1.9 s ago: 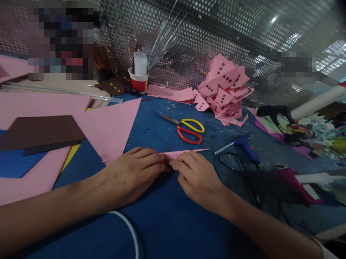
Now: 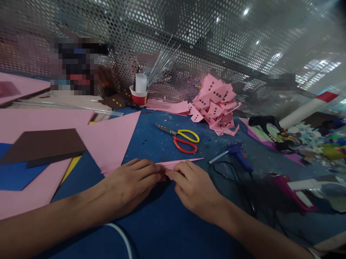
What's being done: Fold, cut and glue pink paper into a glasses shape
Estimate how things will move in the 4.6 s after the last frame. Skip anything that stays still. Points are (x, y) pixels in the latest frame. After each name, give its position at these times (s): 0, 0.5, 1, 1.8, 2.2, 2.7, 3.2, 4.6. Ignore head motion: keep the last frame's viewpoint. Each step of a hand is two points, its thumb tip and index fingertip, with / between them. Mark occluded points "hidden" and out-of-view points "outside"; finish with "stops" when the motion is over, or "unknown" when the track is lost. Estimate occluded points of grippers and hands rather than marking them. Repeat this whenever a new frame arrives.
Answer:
folded pink paper glasses piece: (168, 165) (165, 165) (165, 168) (165, 168) (164, 168) (164, 168) (165, 168) (166, 173)
left hand: (155, 182)/(166, 179) (154, 183)/(166, 180) (155, 186)/(161, 183) (155, 187)/(160, 185) (154, 187)/(161, 184) (155, 186)/(160, 185) (155, 187)/(160, 185) (151, 182)/(164, 181)
right hand: (178, 181)/(166, 174) (178, 180)/(167, 176) (182, 182)/(169, 180) (185, 182)/(170, 179) (186, 181)/(171, 180) (185, 181)/(172, 181) (186, 182)/(172, 182) (185, 172)/(177, 168)

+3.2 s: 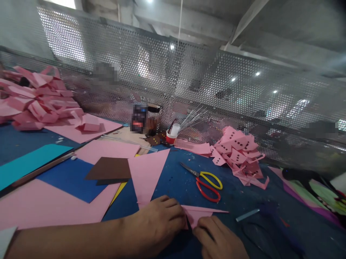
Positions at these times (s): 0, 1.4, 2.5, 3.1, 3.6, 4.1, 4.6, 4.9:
folded pink paper glasses piece: (188, 212) (191, 219) (189, 216) (187, 213) stops
left hand: (179, 232)/(184, 232) (176, 225)/(188, 228) (183, 222)/(188, 225) (179, 218)/(183, 221) (178, 217)/(180, 224) (179, 218)/(183, 221) (177, 224)/(189, 223) (171, 226)/(187, 223)
right hand: (210, 239)/(195, 233) (210, 224)/(201, 216) (200, 231)/(192, 223) (200, 232)/(189, 221) (201, 232)/(188, 221) stops

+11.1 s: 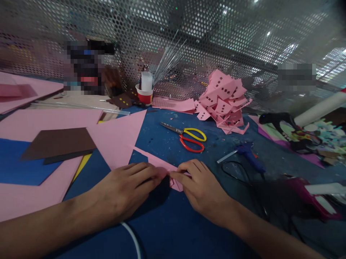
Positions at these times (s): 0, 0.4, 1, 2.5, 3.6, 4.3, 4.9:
left hand: (152, 185)/(166, 178) (152, 185)/(166, 179) (152, 185)/(166, 178) (148, 186)/(164, 180) (149, 192)/(164, 185) stops
right hand: (184, 181)/(169, 174) (184, 181)/(169, 173) (183, 181)/(169, 174) (181, 182)/(168, 175) (181, 184)/(171, 181) (183, 188)/(172, 186) (183, 182)/(169, 174)

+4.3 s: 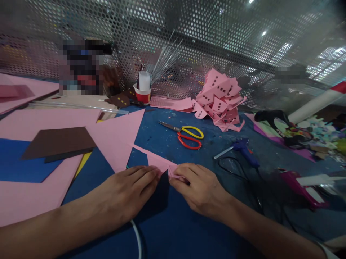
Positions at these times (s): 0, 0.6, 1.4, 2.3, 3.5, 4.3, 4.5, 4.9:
folded pink paper glasses piece: (165, 165) (165, 164) (165, 166) (168, 170) (133, 127) (157, 138) (160, 137) (159, 143)
left hand: (146, 188)/(161, 179) (147, 187)/(162, 179) (148, 186)/(162, 181) (147, 172)/(162, 166) (149, 164)/(153, 160) (151, 157)/(142, 158) (145, 151)/(149, 145) (146, 146)/(143, 150)
right hand: (181, 183)/(171, 181) (181, 177)/(168, 170) (180, 180)/(170, 180) (184, 171)/(179, 166) (199, 161)/(187, 153) (192, 163)/(189, 167) stops

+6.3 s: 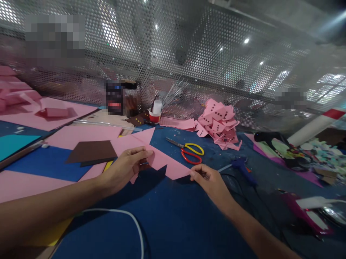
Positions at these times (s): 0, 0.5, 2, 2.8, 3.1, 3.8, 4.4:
folded pink paper glasses piece: (165, 160) (176, 148) (175, 172) (176, 172) (176, 170) (179, 161) (169, 157)
left hand: (154, 151)/(152, 158) (154, 151)/(156, 148) (179, 185)/(180, 184) (180, 188)/(179, 181) (180, 190)/(176, 184) (181, 188)/(177, 183) (180, 180)/(179, 175)
right hand: (191, 171)/(190, 174) (200, 164)/(198, 165) (187, 190)/(179, 188) (186, 191)/(179, 190) (185, 190)/(179, 189) (181, 187)/(181, 184) (180, 185)/(183, 179)

